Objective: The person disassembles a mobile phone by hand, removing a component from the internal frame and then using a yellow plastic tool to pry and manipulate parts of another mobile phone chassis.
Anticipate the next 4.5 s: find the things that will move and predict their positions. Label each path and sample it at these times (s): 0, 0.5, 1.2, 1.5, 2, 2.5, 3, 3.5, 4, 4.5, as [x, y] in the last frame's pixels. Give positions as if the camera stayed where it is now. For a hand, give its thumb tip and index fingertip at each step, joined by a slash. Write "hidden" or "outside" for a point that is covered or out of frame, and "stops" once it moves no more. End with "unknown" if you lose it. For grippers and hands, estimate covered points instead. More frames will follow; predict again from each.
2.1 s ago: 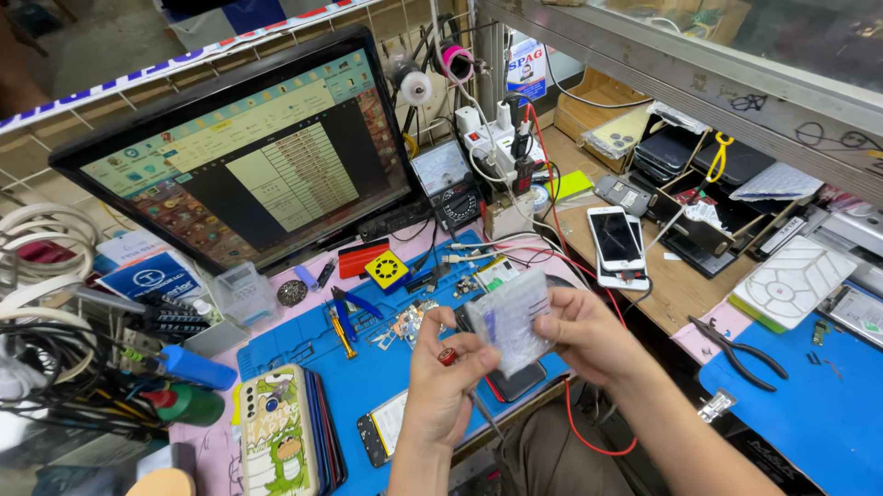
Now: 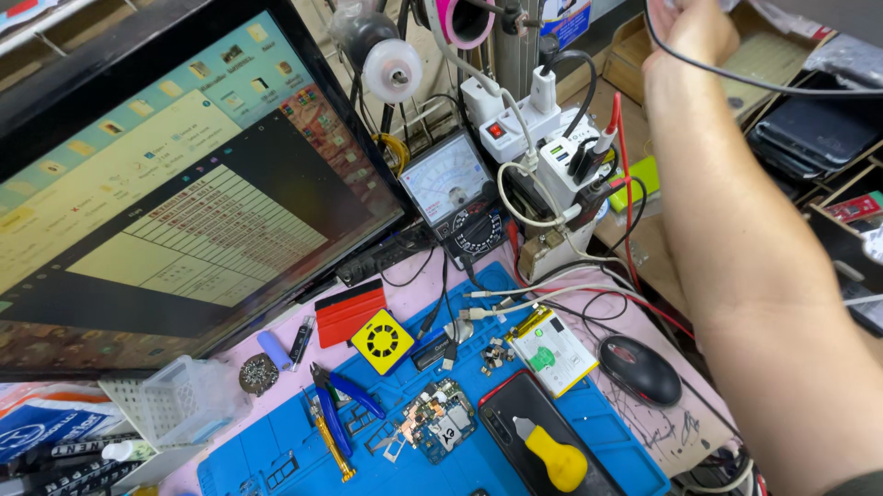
dark precision screwdriver with red cap: hidden hidden hidden [556, 495] [527, 438] outside outside outside outside outside
right hand: outside [685, 28]/[693, 23] [648, 296]/[644, 290] outside/[532, 484] [523, 460]/[537, 395] outside/[525, 481] outside/[534, 482] outside outside outside

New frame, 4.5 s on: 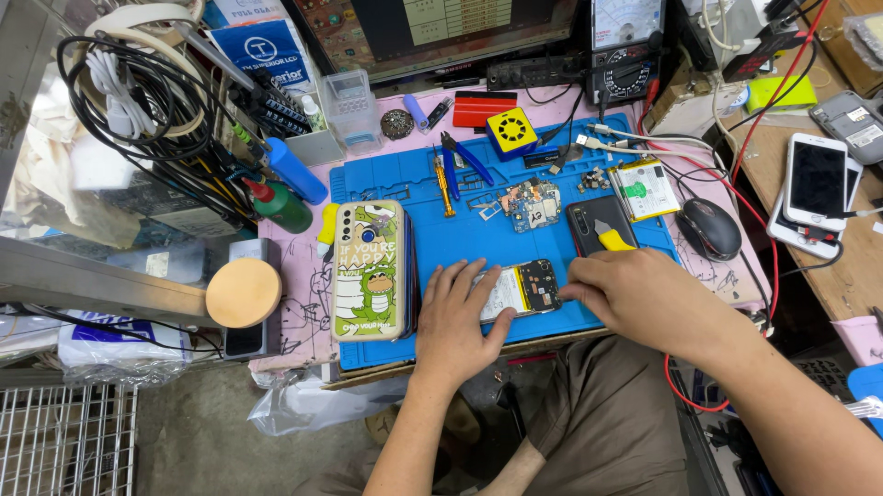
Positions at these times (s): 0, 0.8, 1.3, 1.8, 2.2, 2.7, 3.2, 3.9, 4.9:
dark precision screwdriver with red cap: [566, 296] [574, 276] [569, 278] [562, 280] [565, 275] [565, 276] [580, 264] [570, 261] [551, 254]
left hand: [510, 313]/[494, 268] [509, 315]/[494, 270] [510, 314]/[495, 271] [510, 313]/[495, 270] [512, 313]/[496, 270] [526, 311]/[522, 271] [542, 291]/[539, 288] [522, 292]/[552, 268] [510, 278]/[529, 263]
right hand: [573, 304]/[569, 280] [571, 285]/[568, 264] [573, 287]/[562, 267] [558, 292]/[556, 274] [561, 291]/[547, 261] [576, 282]/[546, 262] [578, 276]/[573, 254] [570, 269]/[563, 251] [553, 268]/[552, 255]

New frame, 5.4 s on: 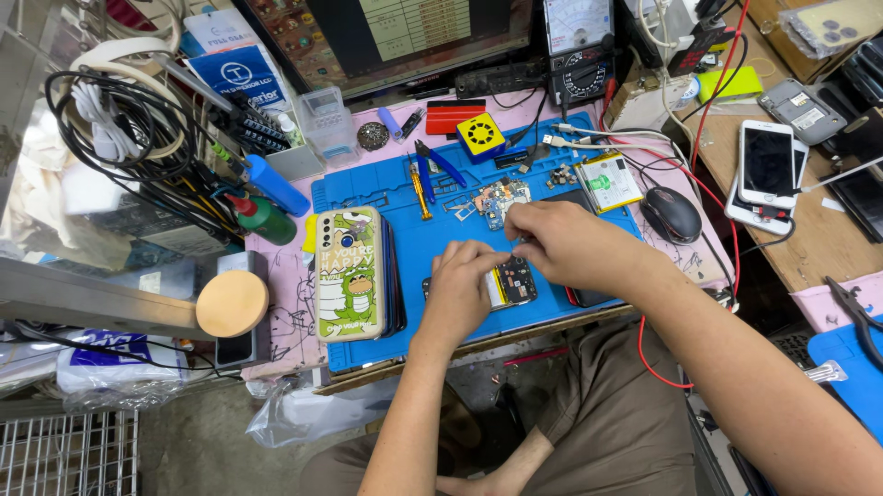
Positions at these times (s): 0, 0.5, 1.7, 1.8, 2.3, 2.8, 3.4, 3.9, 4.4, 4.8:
dark precision screwdriver with red cap: [519, 241] [510, 239] [509, 249] [502, 242] [508, 240] [537, 230] [528, 234] [535, 230] [533, 236] [528, 238]
left hand: [484, 275]/[507, 258] [476, 277]/[501, 257] [471, 270]/[479, 263] [477, 267]/[483, 255] [503, 264]/[495, 262] [501, 265]/[495, 263] [493, 265]/[489, 250] [501, 268]/[489, 251] [501, 266]/[489, 253] [515, 248]/[520, 197]
right hand: [519, 254]/[517, 240] [511, 251]/[506, 237] [518, 255]/[497, 234] [506, 243]/[504, 230] [509, 242]/[505, 225] [535, 234]/[532, 215] [535, 240]/[518, 228] [531, 236]/[526, 221] [532, 238]/[526, 224] [532, 245]/[523, 234]

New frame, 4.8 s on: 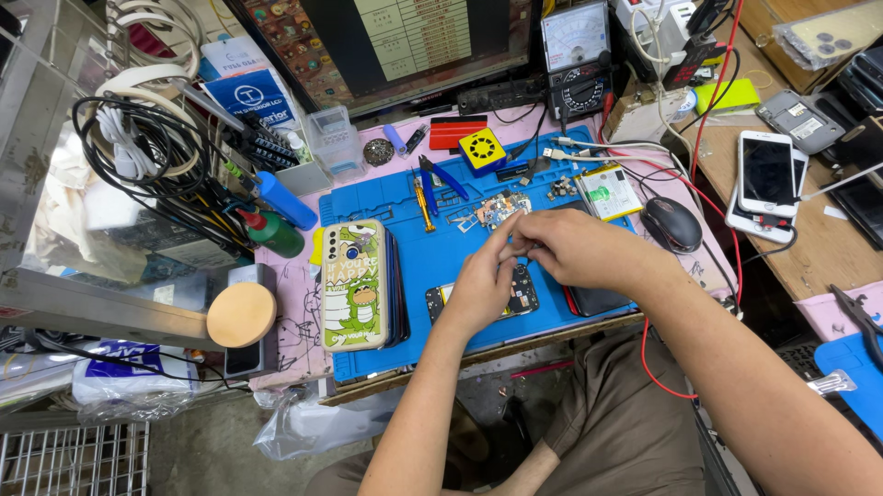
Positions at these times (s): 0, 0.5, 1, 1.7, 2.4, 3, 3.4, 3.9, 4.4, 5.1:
dark precision screwdriver with red cap: [526, 249] [528, 249] [515, 239] [526, 243] [521, 246] [519, 249] [518, 247] [517, 264] [511, 264] [509, 266]
left hand: [514, 260]/[518, 209] [515, 261]/[517, 208] [547, 264]/[535, 222] [494, 273]/[515, 259] [494, 274]/[511, 263] [494, 272]/[510, 265] stops
right hand: [530, 257]/[521, 246] [533, 254]/[526, 243] [519, 261]/[518, 236] [528, 249]/[524, 237] [521, 255]/[517, 240] [522, 250]/[500, 234] [524, 249]/[509, 237] [516, 280]/[514, 267] [512, 278]/[506, 268] [496, 276]/[487, 263]

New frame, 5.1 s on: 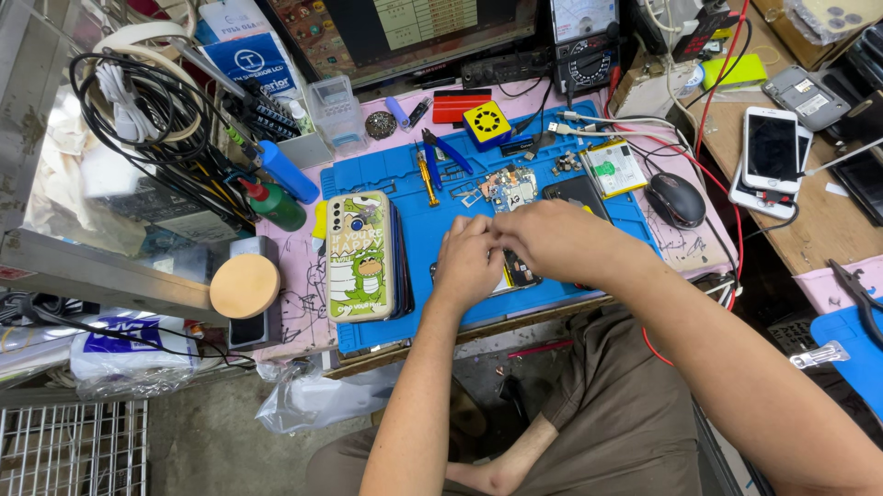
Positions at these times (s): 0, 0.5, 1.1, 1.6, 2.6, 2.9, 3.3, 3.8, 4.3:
dark precision screwdriver with red cap: [517, 238] [516, 239] [526, 256] [534, 251] [551, 242] [555, 247] [557, 249] [549, 235] [550, 230]
left hand: [498, 248]/[510, 240] [499, 247]/[513, 241] [499, 248]/[513, 242] [507, 250]/[513, 246] [499, 249]/[522, 237] [499, 249]/[522, 237] [496, 242]/[512, 226] [480, 226]/[496, 226] [458, 223]/[487, 227]
right hand: [504, 248]/[496, 235] [522, 258]/[513, 240] [531, 271]/[522, 258] [511, 272]/[502, 255] [547, 251]/[547, 238] [552, 257]/[551, 242] [553, 262]/[551, 248] [543, 248]/[543, 234] [549, 239]/[550, 225]

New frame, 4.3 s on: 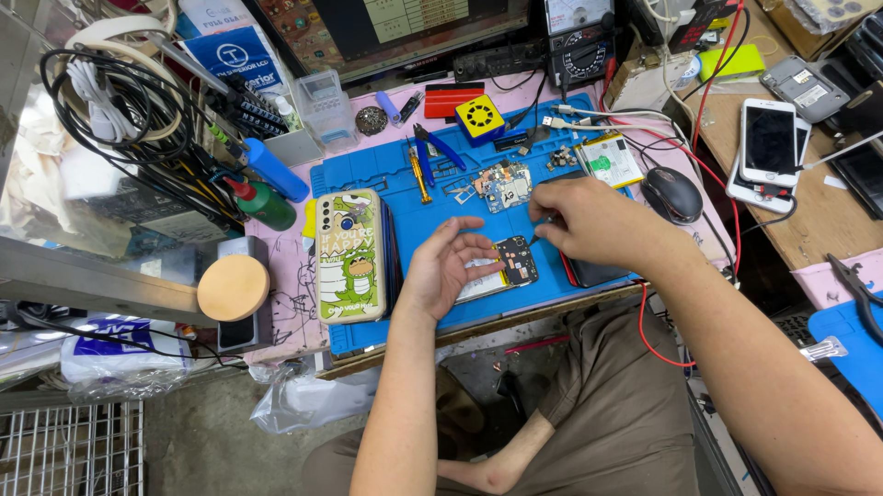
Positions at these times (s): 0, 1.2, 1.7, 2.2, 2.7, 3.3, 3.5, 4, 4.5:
left hand: [451, 220]/[480, 223] [445, 224]/[477, 221] [448, 224]/[479, 223] [448, 226]/[478, 224] [453, 229]/[480, 224] [476, 232]/[502, 229] [481, 231]/[507, 228] [490, 242]/[496, 231] [519, 291]/[511, 224]
right hand: [542, 235]/[544, 221] [525, 236]/[535, 220] [521, 233]/[522, 219] [541, 234]/[518, 221] [540, 245]/[521, 220] [545, 243]/[538, 227] [544, 247]/[537, 231] [543, 245]/[538, 232] [549, 249]/[540, 235]

